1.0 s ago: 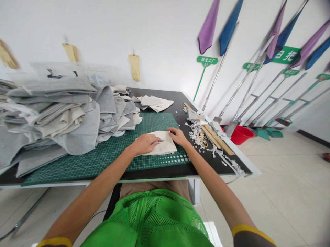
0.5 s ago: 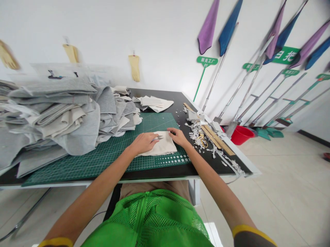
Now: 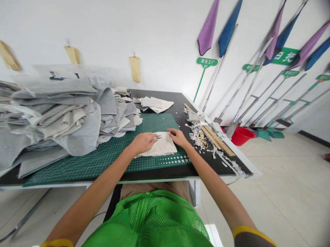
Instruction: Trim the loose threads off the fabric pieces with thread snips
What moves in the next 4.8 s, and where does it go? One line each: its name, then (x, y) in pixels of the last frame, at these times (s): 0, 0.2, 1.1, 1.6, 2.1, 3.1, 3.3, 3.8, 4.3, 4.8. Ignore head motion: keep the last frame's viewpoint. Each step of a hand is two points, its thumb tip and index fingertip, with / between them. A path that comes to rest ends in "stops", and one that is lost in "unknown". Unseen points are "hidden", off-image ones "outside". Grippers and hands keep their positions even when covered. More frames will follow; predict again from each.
blue-handled thread snips: (156, 138) (154, 137) (152, 137) (153, 137) (152, 138) (152, 143) (152, 146) (155, 149) (157, 147) (158, 148)
left hand: (157, 142)/(157, 137) (155, 141)/(154, 137) (153, 141)/(153, 137) (154, 142)/(153, 138) (154, 142)/(154, 137) (156, 143)/(157, 142) (156, 146)/(158, 144) (157, 150)/(160, 147) (159, 148)/(162, 145) (158, 149)/(162, 146)

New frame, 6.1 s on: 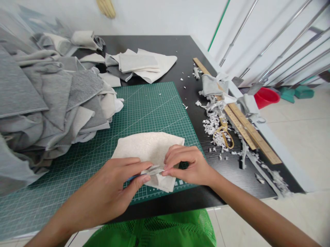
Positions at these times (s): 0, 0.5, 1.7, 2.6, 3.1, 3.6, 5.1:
cream fabric piece: (148, 155) (149, 156) (150, 156) (150, 157) (149, 157) (150, 157) (152, 161)
blue-handled thread snips: (145, 172) (145, 174) (146, 173) (146, 173) (146, 174) (144, 174) (125, 160)
left hand: (145, 178)/(155, 167) (145, 180)/(156, 167) (146, 177)/(157, 170) (147, 178)/(158, 169) (148, 178)/(158, 172) (148, 175)/(156, 170) (131, 161)/(140, 156)
right hand: (162, 177)/(165, 174) (162, 178)/(165, 176) (163, 176)/(164, 177) (163, 179)/(165, 178) (163, 178)/(165, 178) (163, 179)/(165, 178) (169, 159)/(166, 157)

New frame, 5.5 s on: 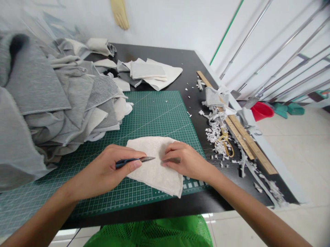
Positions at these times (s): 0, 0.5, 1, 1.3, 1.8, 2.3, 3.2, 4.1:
cream fabric piece: (156, 164) (160, 165) (155, 166) (155, 166) (155, 166) (157, 160) (154, 157) (153, 156)
blue-handled thread snips: (135, 161) (145, 149) (151, 146) (155, 144) (160, 141) (143, 171) (159, 174) (158, 168)
left hand: (141, 162)/(150, 158) (152, 150)/(158, 148) (207, 133)/(208, 132) (211, 132)/(219, 132) (168, 145)/(174, 134) (145, 176)/(157, 169) (159, 180)/(169, 168) (171, 171)/(164, 182)
right hand: (163, 164)/(163, 164) (187, 146)/(185, 149) (232, 142)/(225, 141) (232, 139)/(226, 136) (205, 160)/(199, 153) (183, 188)/(171, 188) (179, 180)/(178, 177) (184, 173)/(181, 174)

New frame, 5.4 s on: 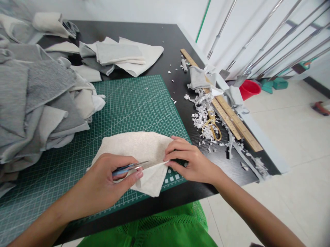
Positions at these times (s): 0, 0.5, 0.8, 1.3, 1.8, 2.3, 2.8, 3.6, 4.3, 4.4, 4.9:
cream fabric piece: (136, 157) (135, 157) (142, 160) (140, 157) (130, 163) (141, 150) (133, 150) (131, 148) (134, 145) stops
blue-handled thread snips: (130, 169) (134, 172) (123, 162) (87, 154) (78, 160) (67, 159) (68, 162) (76, 168) stops
left hand: (143, 172)/(136, 182) (147, 175)/(139, 185) (135, 164)/(140, 163) (100, 153)/(110, 144) (88, 163)/(101, 152) (81, 161)/(97, 153) (80, 161)/(95, 155) (79, 171)/(96, 159) (81, 170)/(98, 159) stops
right hand: (167, 163)/(165, 165) (167, 166)/(164, 166) (169, 165)/(167, 168) (177, 154)/(172, 157) (163, 165)/(146, 166) (96, 179)/(100, 172) (99, 171)/(90, 172) (98, 173)/(90, 171) (105, 174)/(95, 167) (107, 173)/(95, 168) (113, 165)/(100, 169)

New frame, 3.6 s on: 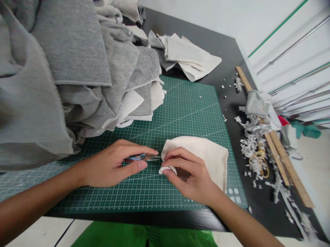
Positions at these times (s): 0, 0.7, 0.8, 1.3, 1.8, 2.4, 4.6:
cream fabric piece: (199, 158) (198, 156) (198, 155) (197, 156) (197, 156) (197, 158) (189, 164)
right hand: (165, 172)/(161, 168) (169, 175)/(163, 165) (171, 174)/(163, 166) (174, 167)/(164, 167) (173, 165)/(170, 169) (169, 172)/(164, 174) (233, 191)/(228, 189)

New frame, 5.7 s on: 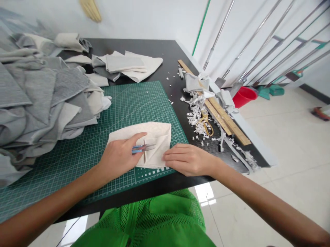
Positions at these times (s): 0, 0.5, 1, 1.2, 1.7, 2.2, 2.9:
cream fabric piece: (144, 143) (144, 142) (144, 134) (145, 133) (145, 131) (148, 126) (144, 128)
blue-handled thread snips: (142, 148) (129, 152) (147, 151) (149, 145) (150, 143) (154, 137) (153, 143)
left hand: (141, 147)/(144, 135) (137, 150)/(141, 144) (156, 157)/(158, 148) (157, 150)/(158, 148) (159, 146)/(159, 152) (157, 139)/(166, 136) (156, 145)/(162, 137)
right hand: (170, 166)/(164, 163) (162, 154)/(151, 152) (162, 150)/(158, 152) (162, 146)/(160, 147) (163, 142)/(161, 145) (165, 141)/(164, 144) (167, 140)/(165, 140)

